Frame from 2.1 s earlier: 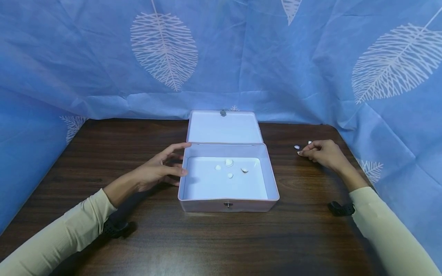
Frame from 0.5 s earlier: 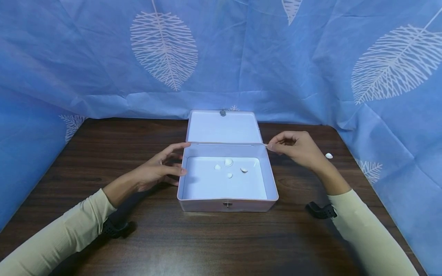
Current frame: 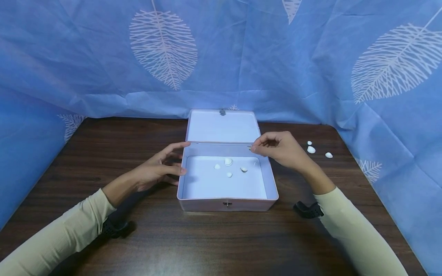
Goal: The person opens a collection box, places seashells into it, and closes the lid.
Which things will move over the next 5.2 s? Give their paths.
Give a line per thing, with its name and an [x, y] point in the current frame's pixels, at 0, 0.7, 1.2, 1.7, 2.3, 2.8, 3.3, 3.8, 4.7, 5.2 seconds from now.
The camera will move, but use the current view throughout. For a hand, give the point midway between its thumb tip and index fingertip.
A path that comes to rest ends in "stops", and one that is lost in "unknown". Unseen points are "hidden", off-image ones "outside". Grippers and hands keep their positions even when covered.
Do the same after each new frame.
small brown and white seashell: [250, 148] [248, 191] stops
medium white seashell with purple interior: [329, 155] [329, 155] [329, 155] [329, 155] [329, 155] [328, 156] [328, 155] [321, 150] [293, 143] [275, 145]
right hand: [258, 149] [262, 151] [288, 147] [320, 144] [332, 152] [332, 156] [333, 155] [326, 150] [299, 144] [280, 145]

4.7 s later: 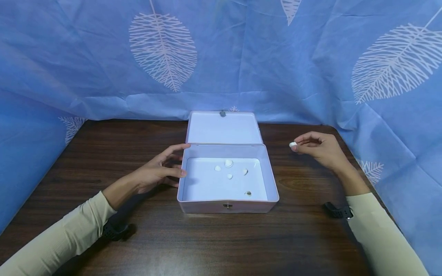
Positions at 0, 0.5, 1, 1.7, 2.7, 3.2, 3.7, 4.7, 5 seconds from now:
medium white seashell with purple interior: [293, 144] [275, 146] [258, 147] [216, 190] stops
right hand: [300, 144] [281, 146] [264, 148] [250, 153] [284, 149] [308, 147] [316, 147] stops

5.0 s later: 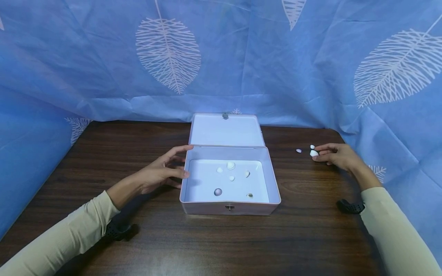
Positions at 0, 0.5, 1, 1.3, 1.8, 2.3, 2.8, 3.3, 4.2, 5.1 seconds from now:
large white seashell: [314, 153] [314, 154] [314, 151] [311, 149] [300, 146] [285, 145] [272, 145] [260, 146] [215, 192] [215, 192]
right hand: [319, 153] [320, 154] [320, 151] [318, 150] [308, 147] [293, 146] [279, 146] [268, 147] [263, 151] [295, 143]

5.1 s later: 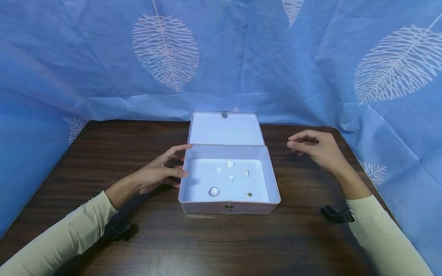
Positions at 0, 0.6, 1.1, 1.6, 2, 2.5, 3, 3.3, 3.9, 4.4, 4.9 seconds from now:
small white seashell: [312, 145] [312, 145] [312, 145] [312, 145] [311, 146] [309, 146] [309, 145] [302, 144] [287, 141] [275, 143] [261, 149]
right hand: [294, 142] [313, 140] [320, 145] [317, 145] [317, 147] [315, 146] [314, 145] [308, 144] [293, 142] [282, 144] [268, 151]

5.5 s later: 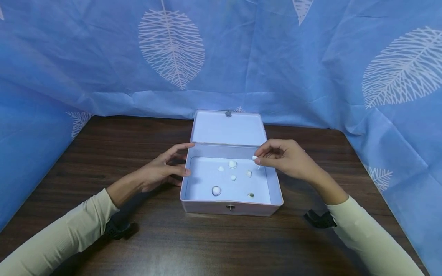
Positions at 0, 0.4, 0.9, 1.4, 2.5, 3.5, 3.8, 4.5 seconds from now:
small white seashell: [255, 157] [238, 184] stops
small pale purple seashell: [303, 151] [303, 151] hidden hidden [303, 151] [299, 152] [289, 148] [268, 146]
right hand: [262, 160] [260, 161] [278, 155] [299, 146] [312, 150] [303, 152] [294, 150] [272, 149]

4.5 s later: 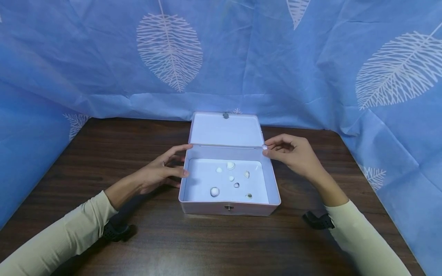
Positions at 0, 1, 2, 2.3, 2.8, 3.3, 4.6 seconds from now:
pink metal box with hinged lid: [229, 167] [229, 167] [229, 167] [229, 167] [229, 161] [229, 154] [231, 143]
small pale purple seashell: [265, 147] [244, 181] stops
left hand: [195, 158] [193, 156] [190, 130] [193, 128] [193, 125] [194, 119] [192, 116]
right hand: [269, 149] [268, 150] [269, 133] [268, 132] [272, 128] [279, 120] [284, 112]

